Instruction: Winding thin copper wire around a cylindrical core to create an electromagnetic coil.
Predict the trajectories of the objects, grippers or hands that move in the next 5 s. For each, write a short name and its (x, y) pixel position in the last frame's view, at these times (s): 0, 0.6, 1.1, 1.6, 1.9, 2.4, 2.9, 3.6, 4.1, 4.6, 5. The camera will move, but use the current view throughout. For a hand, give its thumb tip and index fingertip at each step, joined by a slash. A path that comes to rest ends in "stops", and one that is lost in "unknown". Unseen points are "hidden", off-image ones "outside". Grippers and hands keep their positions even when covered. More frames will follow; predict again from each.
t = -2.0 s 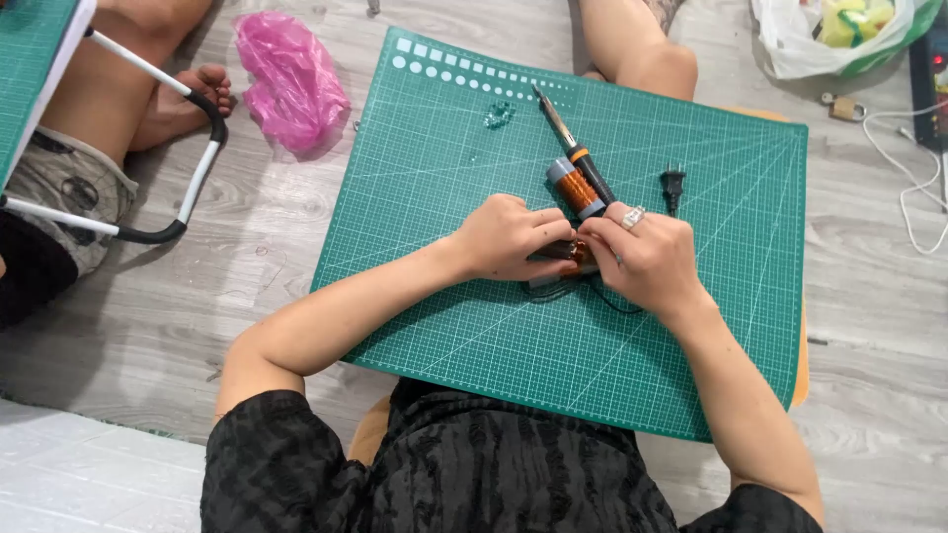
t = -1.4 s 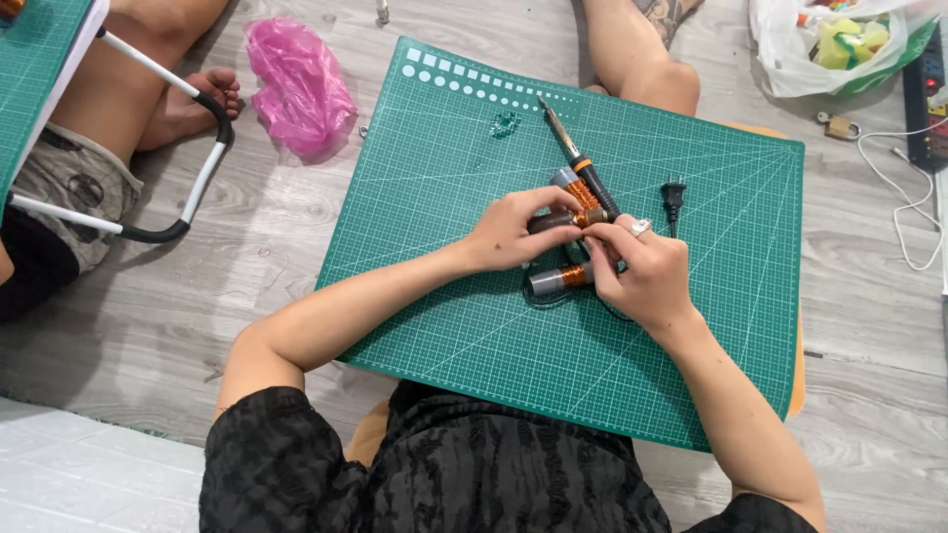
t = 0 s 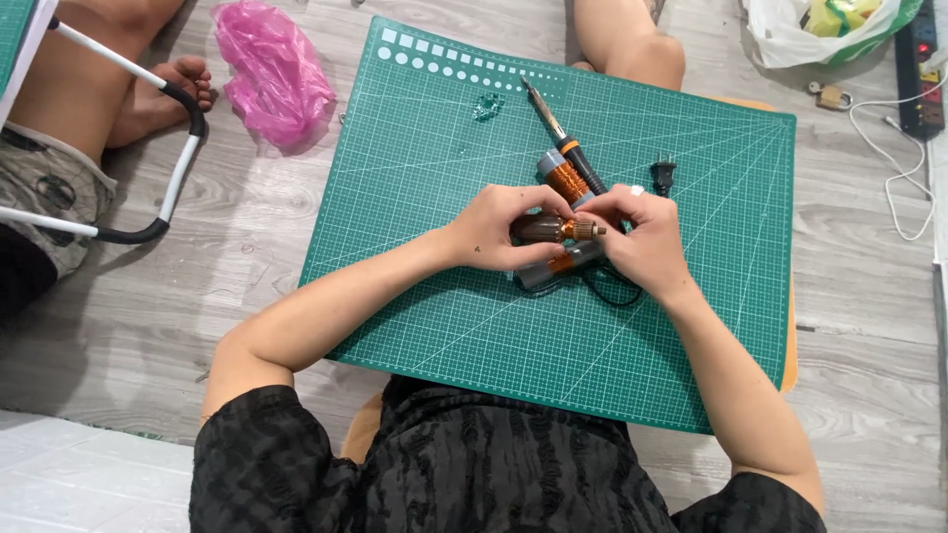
brown cylindrical core with copper winding: (557, 228) (551, 213) (560, 203) (557, 208) (563, 231) (574, 244) (564, 229) (569, 212) (561, 195) (552, 187) (553, 202)
left hand: (564, 246)/(569, 216) (552, 224)/(547, 195) (556, 217)/(558, 184) (558, 222)/(561, 192) (559, 245)/(571, 212) (562, 250)/(576, 228) (562, 227)/(557, 210) (551, 206)/(559, 197) (544, 194)/(549, 173) (549, 205)/(538, 173) (556, 219)/(548, 184)
right hand: (577, 212)/(579, 210) (573, 217)/(573, 217) (577, 219)/(567, 220) (581, 214)/(575, 218) (581, 221)/(582, 217) (581, 218)/(584, 218) (578, 220)/(580, 221) (579, 217)/(583, 219) (581, 225)/(558, 206) (577, 222)/(555, 203) (588, 216)/(572, 211)

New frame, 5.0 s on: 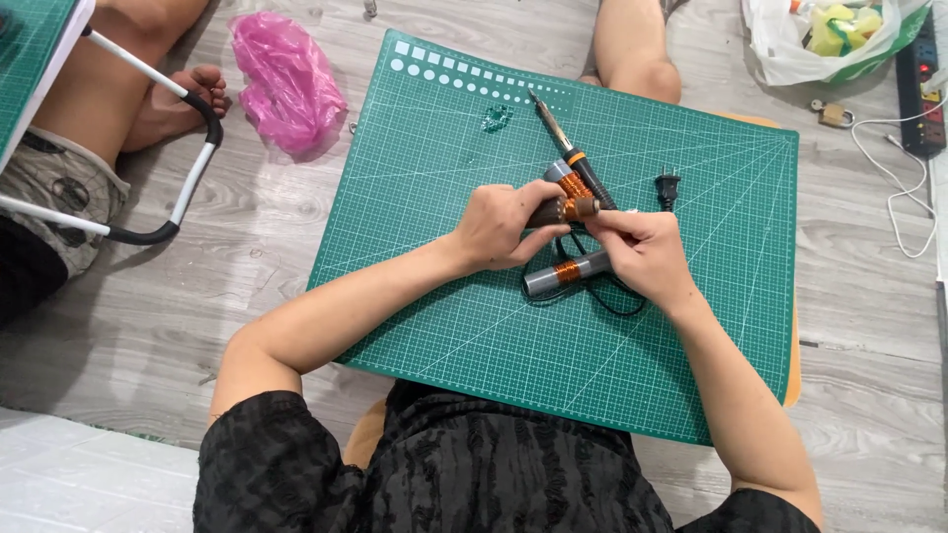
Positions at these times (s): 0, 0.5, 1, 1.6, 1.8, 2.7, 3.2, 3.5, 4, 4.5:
brown cylindrical core with copper winding: (564, 210) (589, 244) (573, 202) (572, 239) (578, 252) (579, 231) (576, 205) (568, 199) stops
left hand: (567, 227)/(559, 193) (578, 248)/(586, 220) (566, 209)/(565, 181) (568, 255)/(577, 217) (566, 266)/(579, 230) (572, 235)/(575, 208) (567, 216)/(575, 185) (565, 215)/(568, 181) stops
right hand: (599, 225)/(582, 220) (599, 220)/(603, 219) (585, 228)/(574, 223) (593, 230)/(597, 233) (591, 234)/(597, 237) (587, 234)/(588, 233) (587, 230)/(571, 212) stops

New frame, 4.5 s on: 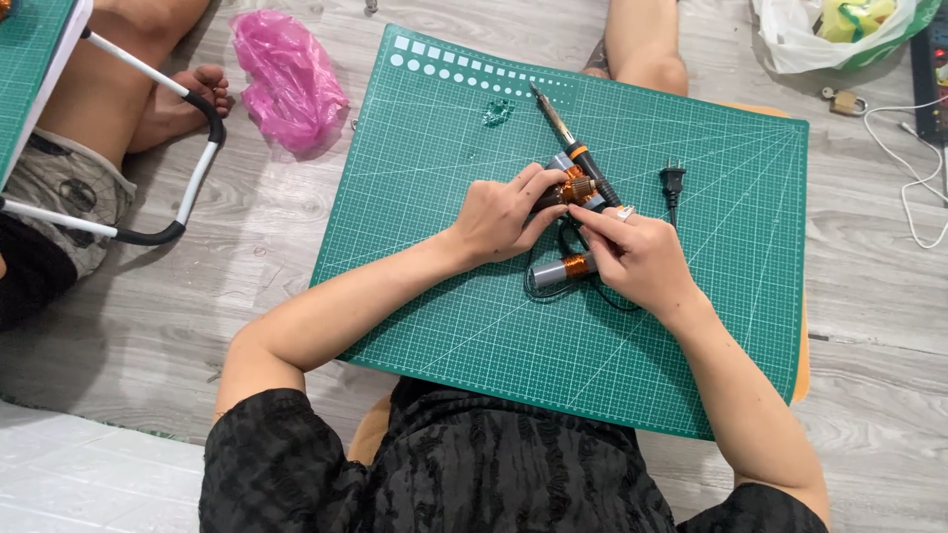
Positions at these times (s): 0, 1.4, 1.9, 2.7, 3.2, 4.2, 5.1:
brown cylindrical core with copper winding: (566, 192) (584, 256) (581, 207) (566, 213) (581, 253) (575, 198) (577, 235)
left hand: (566, 207)/(568, 173) (576, 260)/(592, 237) (573, 216)/(589, 186) (564, 226)/(571, 195) (570, 264)/(587, 238) (569, 209)/(572, 174) (572, 245)/(591, 220)
right hand: (589, 226)/(571, 210) (616, 219)/(600, 204) (593, 227)/(571, 222) (598, 218)/(602, 210) (591, 220)/(597, 224) (599, 219)/(596, 216) (593, 224)/(590, 228)

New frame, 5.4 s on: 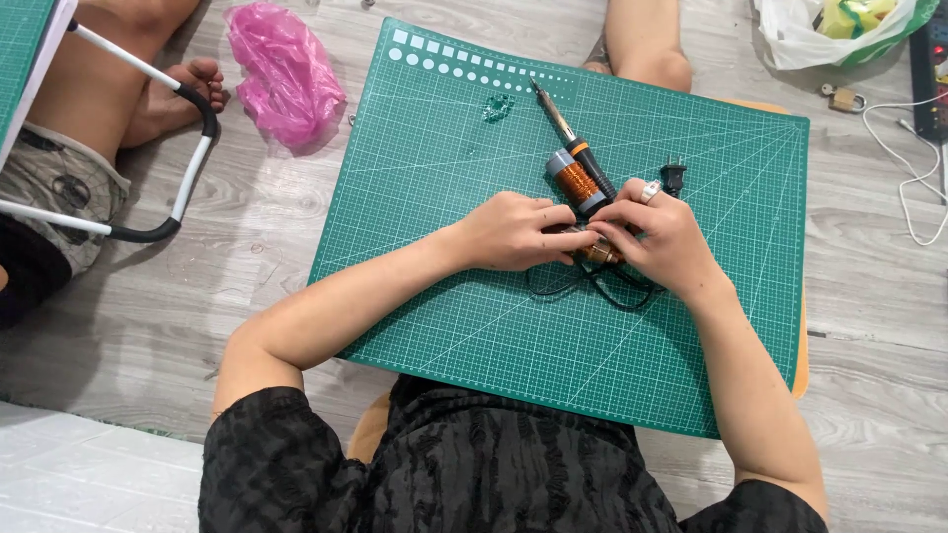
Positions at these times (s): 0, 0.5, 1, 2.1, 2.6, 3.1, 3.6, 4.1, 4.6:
brown cylindrical core with copper winding: (590, 247) (590, 243) (584, 214) (590, 256) (580, 240) (574, 194) (573, 196) (572, 193) (579, 232)
slim gray copper wire spool: (605, 262) (622, 266) (615, 263) (597, 258) (589, 253) (576, 238) (577, 239) (577, 239) hidden
left hand: (575, 256)/(593, 234) (580, 250)/(593, 230) (582, 223)/(587, 193) (577, 265)/(591, 243) (580, 250)/(590, 218) (573, 206)/(576, 173) (570, 206)/(573, 176) (569, 204)/(572, 174) (570, 244)/(586, 213)
right hand: (597, 218)/(601, 220) (597, 216)/(605, 219) (590, 219)/(592, 220) (593, 223)/(599, 219) (587, 223)/(592, 224) (592, 222)/(577, 216) (594, 225)/(577, 214) (594, 225)/(575, 213) (608, 225)/(580, 204)

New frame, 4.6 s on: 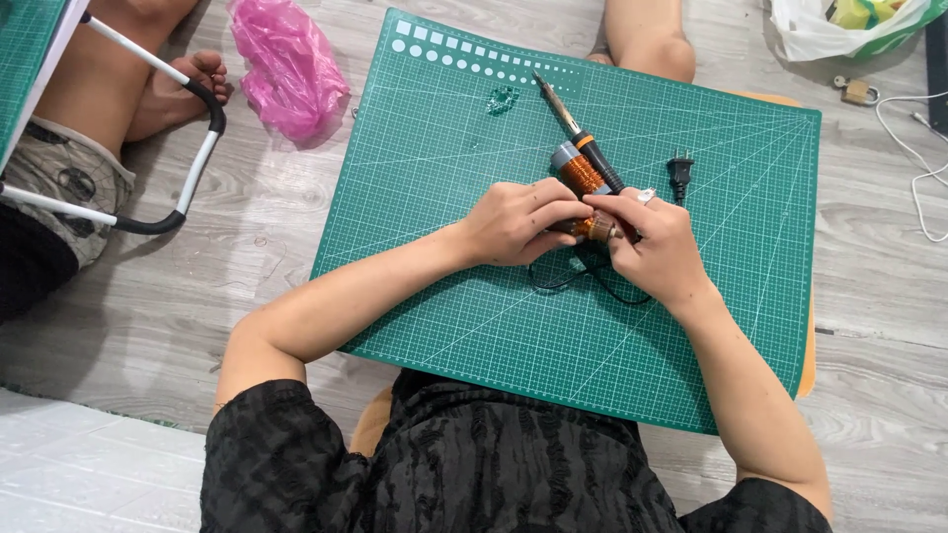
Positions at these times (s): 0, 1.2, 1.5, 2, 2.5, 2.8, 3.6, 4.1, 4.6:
brown cylindrical core with copper winding: (584, 227) (589, 262) (589, 264) (586, 244) (586, 192) (571, 181) (584, 244) (579, 200) (575, 190)
left hand: (574, 239)/(591, 208) (580, 273)/(598, 247) (577, 274)/(596, 247) (577, 249)/(583, 221) (581, 205)/(582, 171) (572, 194)/(576, 162) (580, 253)/(589, 222) (577, 213)/(576, 178) (570, 202)/(580, 172)
right hand: (612, 220)/(584, 198) (601, 211)/(598, 213) (599, 211)/(596, 214) (598, 209)/(598, 213) (598, 212)/(588, 210) (602, 207)/(581, 203) (592, 216)/(599, 220) (592, 215)/(590, 214) (598, 211)/(583, 216)

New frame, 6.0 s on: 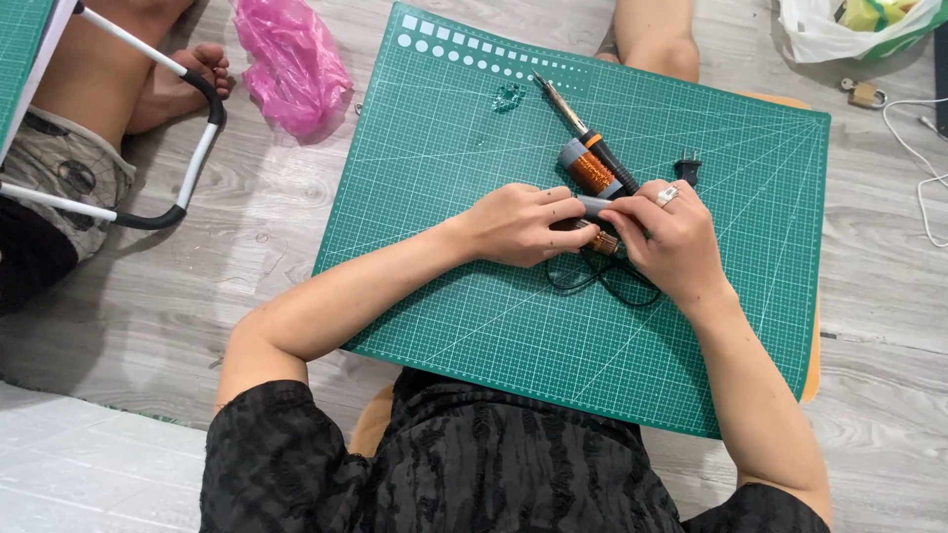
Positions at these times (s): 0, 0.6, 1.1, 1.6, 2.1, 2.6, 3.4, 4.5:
brown cylindrical core with copper winding: (592, 237) (595, 205) (584, 188) (582, 186) (582, 202) (587, 223) (594, 253) (590, 200)
left hand: (580, 242)/(590, 228) (586, 212)/(597, 186) (578, 199)/(584, 170) (575, 200)/(582, 166) (577, 214)/(586, 180) (582, 238)/(599, 204) (581, 262)/(603, 235) (585, 208)/(590, 180)
right hand: (609, 203)/(614, 208) (598, 215)/(595, 217) (602, 215)/(583, 205) (602, 214)/(584, 207) (602, 209)/(594, 220) (611, 212)/(594, 220) (610, 204)/(610, 207) (601, 214)/(594, 217)

